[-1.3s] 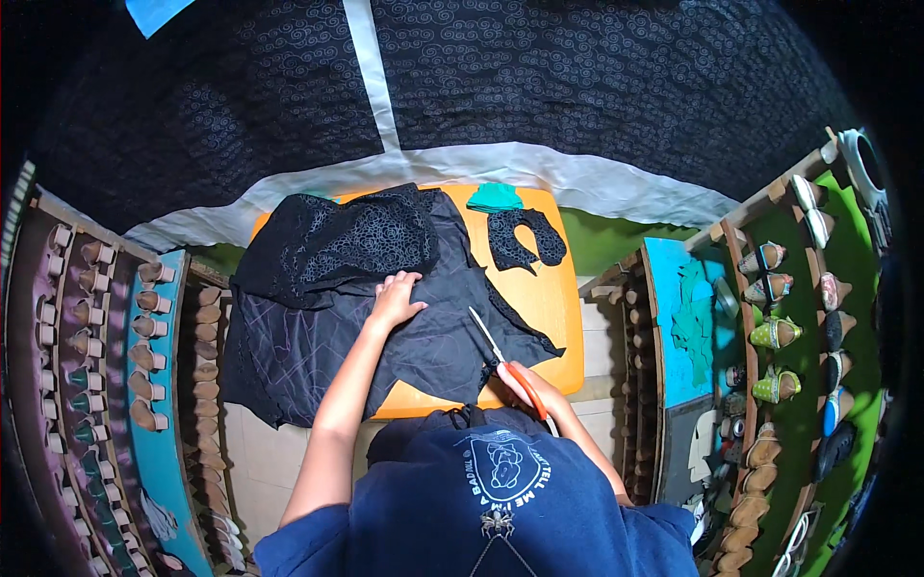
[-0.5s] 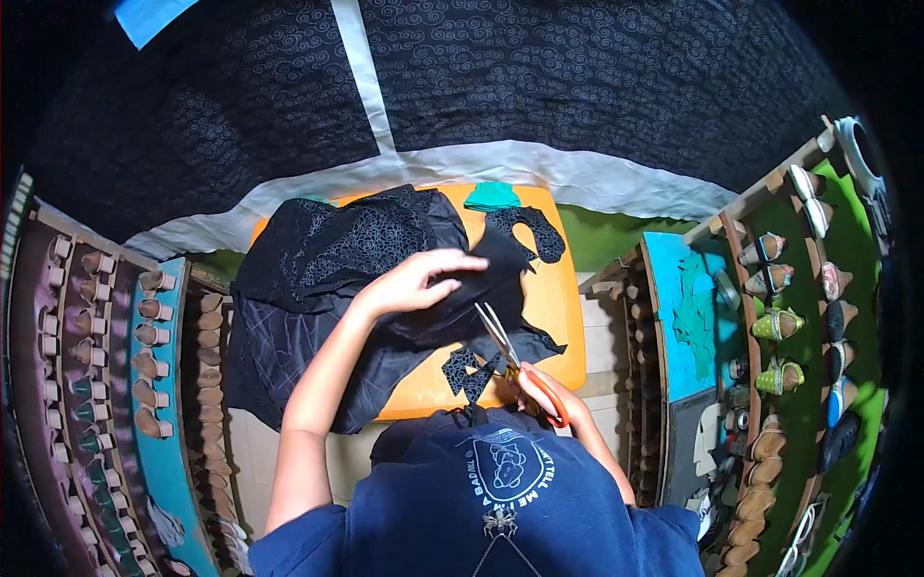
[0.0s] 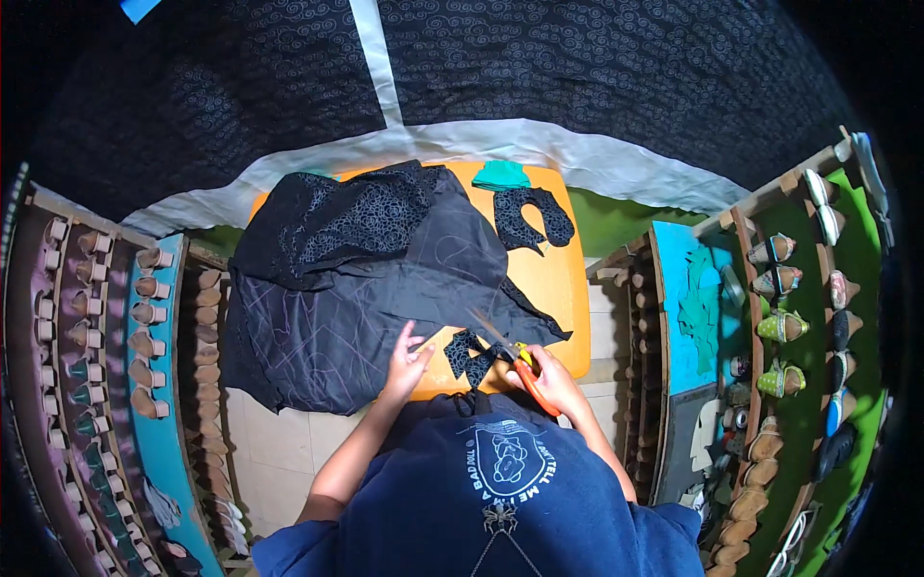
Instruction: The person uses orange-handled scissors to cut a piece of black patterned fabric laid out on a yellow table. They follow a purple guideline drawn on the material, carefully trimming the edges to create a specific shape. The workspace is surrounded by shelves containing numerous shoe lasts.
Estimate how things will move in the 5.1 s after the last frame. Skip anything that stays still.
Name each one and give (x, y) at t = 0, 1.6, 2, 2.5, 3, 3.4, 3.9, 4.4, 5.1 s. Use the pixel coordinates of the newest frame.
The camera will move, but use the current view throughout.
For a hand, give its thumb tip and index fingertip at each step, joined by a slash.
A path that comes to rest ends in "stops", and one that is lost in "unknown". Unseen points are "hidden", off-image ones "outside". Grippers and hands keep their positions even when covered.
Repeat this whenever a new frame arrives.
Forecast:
orange-handled scissors: (515, 356) (498, 375) (494, 373) (491, 362) stops
left hand: (428, 341)/(405, 317) (441, 329)/(434, 322) (451, 327)/(442, 318) stops
right hand: (507, 377)/(525, 359) (505, 374)/(506, 400) (504, 373)/(503, 398) (496, 359)/(493, 386) stops

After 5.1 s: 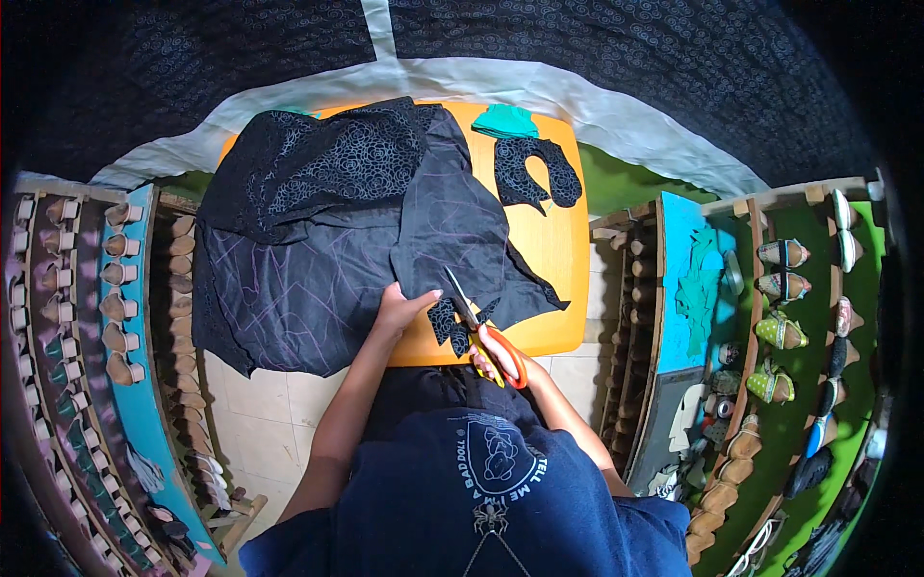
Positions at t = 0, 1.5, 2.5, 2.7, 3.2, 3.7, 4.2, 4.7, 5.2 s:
left hand: (440, 293)/(431, 281) (436, 289)/(414, 267) (433, 288)/(419, 258) (434, 290)/(419, 255) (434, 290)/(415, 254) (440, 291)/(419, 254) (440, 292)/(418, 256) stops

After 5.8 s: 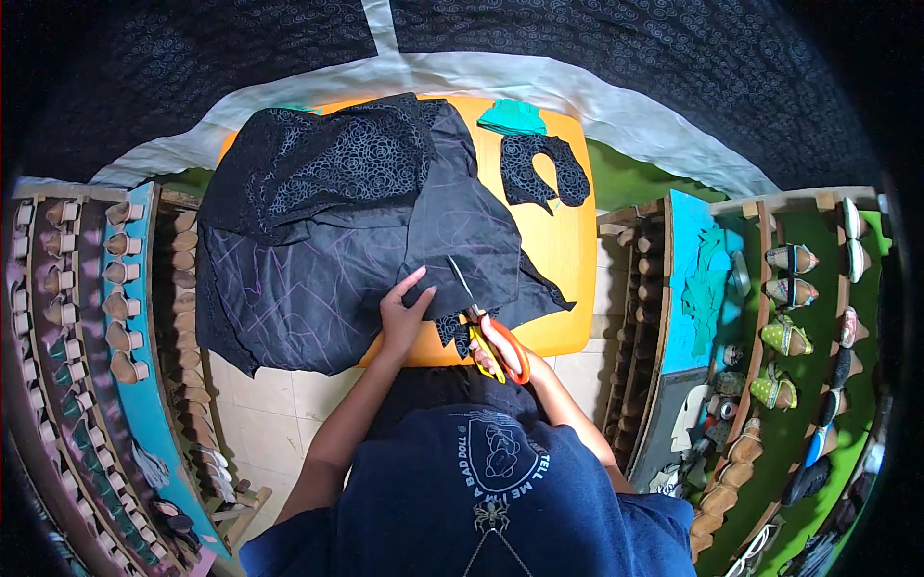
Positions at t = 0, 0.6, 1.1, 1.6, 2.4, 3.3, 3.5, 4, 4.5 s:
orange-handled scissors: (476, 314) (489, 330) (509, 363) (507, 348) (480, 325) (473, 322) (473, 323) (472, 324) (484, 331)
black fabric piece with purple guidelines: (459, 250) (463, 254) (462, 256) (463, 252) (462, 254) (457, 257) (456, 260) (451, 262) (451, 270)
left hand: (432, 290)/(422, 268) (433, 295)/(411, 258) (426, 294)/(412, 255) (434, 288)/(428, 262) (438, 291)/(430, 262) (444, 302)/(431, 274) (444, 305)/(430, 276) (446, 309)/(430, 284) (427, 285)/(408, 248)
right hand: (484, 315)/(478, 344) (501, 333)/(488, 361) (518, 363)/(516, 387) (517, 347)/(509, 374) (489, 325)/(480, 354) (478, 324)/(466, 352) (478, 324)/(465, 353) (479, 325)/(460, 350) (491, 337)/(481, 360)

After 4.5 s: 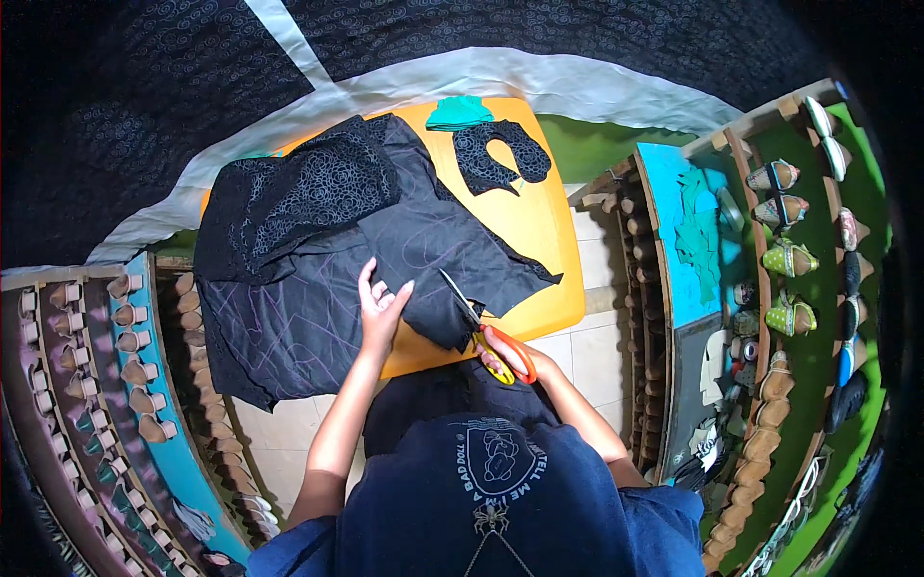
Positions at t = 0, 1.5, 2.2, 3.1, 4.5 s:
orange-handled scissors: (478, 323) (469, 298) (515, 316) (513, 315) (532, 267)
black fabric piece with purple guidelines: (432, 271) (377, 219) (402, 306) (399, 270) (460, 209)
left hand: (413, 291)/(387, 260) (387, 261)/(347, 235) (421, 282)/(444, 256) (392, 234)/(384, 194) (480, 168)/(486, 122)
right hand: (485, 327)/(482, 352) (465, 340)/(474, 300) (502, 365)/(507, 299) (527, 346)/(515, 328) (545, 298)/(533, 284)

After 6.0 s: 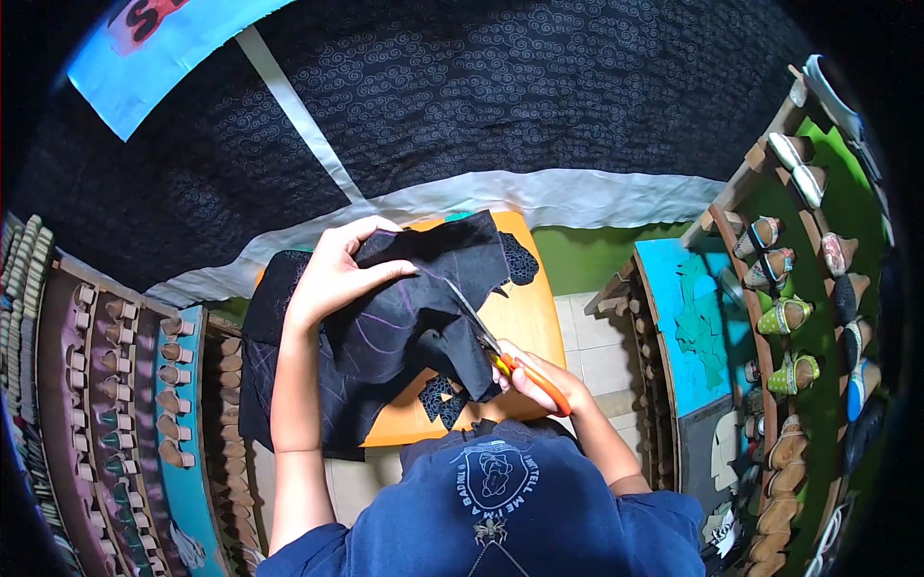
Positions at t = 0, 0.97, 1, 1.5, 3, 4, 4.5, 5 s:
orange-handled scissors: (497, 349) (505, 345) (505, 345) (505, 345) (509, 346) (501, 361) (508, 367) (559, 374)
black fabric piece with purple guidelines: (420, 299) (433, 302) (433, 302) (434, 300) (432, 287) (413, 332) (398, 318) (403, 303)
left hand: (411, 272)/(402, 241) (425, 292)/(410, 254) (425, 291)/(411, 253) (423, 286)/(410, 250) (402, 357)/(384, 344) (421, 350)/(386, 291) (411, 347)/(374, 269) (404, 340)/(404, 240)
right hand: (503, 376)/(498, 370) (511, 369)/(505, 364) (510, 369)/(504, 363) (510, 372)/(505, 369) (528, 365)/(502, 366) (517, 387)/(499, 374) (527, 390)/(520, 389) (590, 385)/(552, 386)

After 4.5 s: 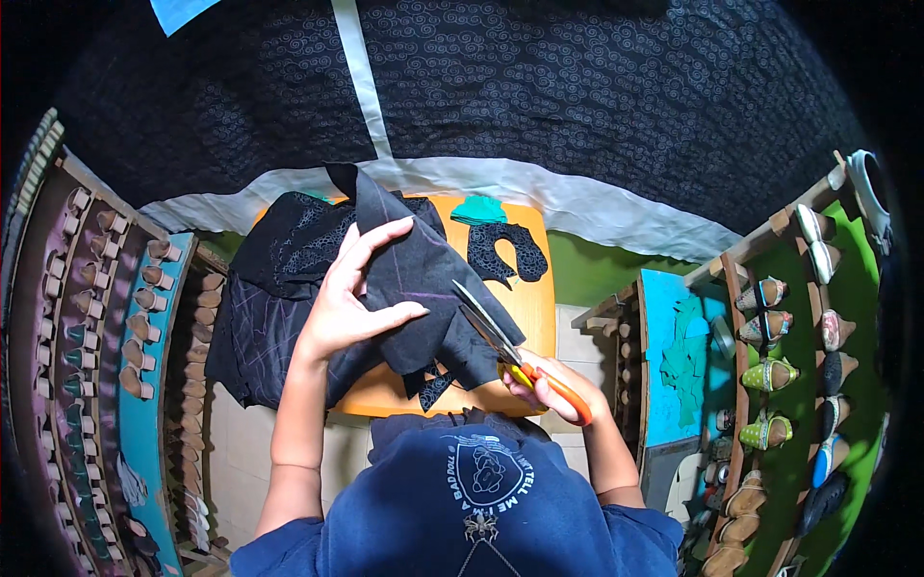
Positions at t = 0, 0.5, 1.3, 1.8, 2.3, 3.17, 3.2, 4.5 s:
orange-handled scissors: (513, 358) (562, 376) (503, 352) (494, 335) (491, 336) (502, 340) (502, 340) (518, 347)
black fabric piece with purple guidelines: (416, 281) (432, 265) (442, 236) (424, 225) (416, 240) (441, 265) stops
left hand: (422, 315)/(403, 223) (423, 304)/(448, 200) (424, 304)/(455, 178) (424, 275)/(430, 163) (429, 286)/(436, 176) (428, 292)/(446, 191) (428, 291)/(446, 189) (431, 290)/(462, 188)
right hand: (530, 385)/(517, 383) (594, 393)/(549, 387) (552, 378)/(481, 369) (528, 371)/(473, 352) (527, 372)/(477, 360) (526, 363)/(486, 364) (527, 362)/(487, 366) (532, 382)/(522, 367)

